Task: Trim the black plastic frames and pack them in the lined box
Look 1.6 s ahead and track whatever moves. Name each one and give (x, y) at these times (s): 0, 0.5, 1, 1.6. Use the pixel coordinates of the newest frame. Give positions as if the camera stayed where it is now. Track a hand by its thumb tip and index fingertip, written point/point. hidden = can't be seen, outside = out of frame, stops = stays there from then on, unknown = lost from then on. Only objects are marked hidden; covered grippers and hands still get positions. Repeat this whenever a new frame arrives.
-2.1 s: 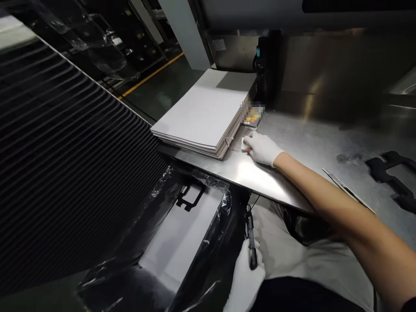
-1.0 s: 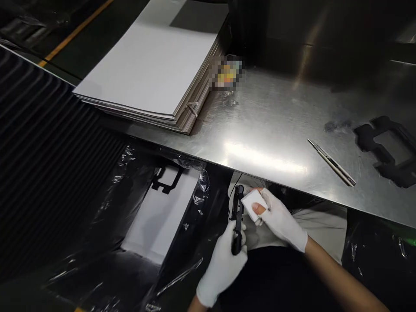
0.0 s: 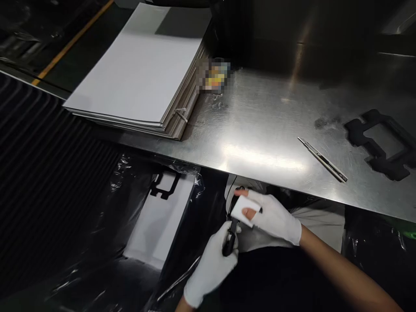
white sponge block: (246, 211) (242, 222) (248, 214) (239, 229)
right hand: (244, 212)/(233, 195) (242, 214)/(231, 196) (248, 207)/(240, 189) (238, 218)/(227, 201)

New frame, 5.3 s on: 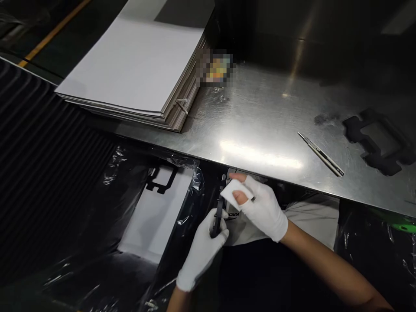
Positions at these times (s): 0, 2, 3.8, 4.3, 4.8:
white sponge block: (236, 194) (220, 100) (207, 96) stops
black plastic frame: (220, 206) (181, 186) (198, 178) (198, 178) hidden
black plastic frame: (378, 141) (378, 141) (244, 217) (265, 221) (266, 220)
metal utility knife: (322, 154) (322, 154) (309, 146) (291, 235) (278, 235)
left hand: (227, 230)/(227, 222) (180, 196)/(179, 192) (266, 235)/(255, 224) (278, 246)/(279, 235) (280, 240)/(279, 238)
right hand: (233, 191)/(227, 178) (218, 105)/(227, 103) (321, 146)/(319, 148) (299, 239)/(300, 254) (275, 233)/(268, 237)

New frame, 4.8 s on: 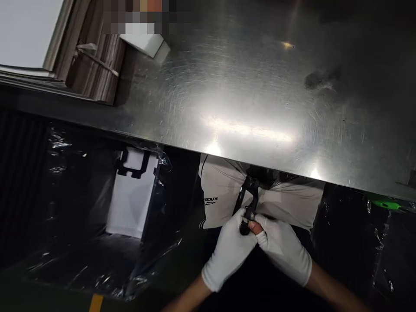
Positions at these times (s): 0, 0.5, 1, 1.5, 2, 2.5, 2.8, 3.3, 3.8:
black plastic frame: (247, 203) (247, 203) (245, 205) (237, 210) (232, 211) (233, 211) (232, 206) (235, 206) (236, 206)
metal utility knife: (254, 223) (254, 219) (269, 228) (260, 232) (258, 229) (259, 226) (264, 223) (243, 223) (244, 221)
left hand: (254, 229)/(254, 227) (260, 224)/(254, 230) (257, 233)/(252, 229) (253, 231)/(245, 233) (256, 226)/(240, 236) (257, 226)/(240, 236) (246, 217)/(239, 234) (224, 211)/(243, 208) (226, 211)/(245, 218)
right hand: (251, 221)/(245, 223) (253, 218)/(252, 232) (268, 230)/(274, 246) (260, 232)/(261, 242) (259, 228)/(261, 244) (260, 226)/(261, 238) (267, 229)/(271, 242) (243, 224)/(248, 234) (244, 221)/(247, 230)

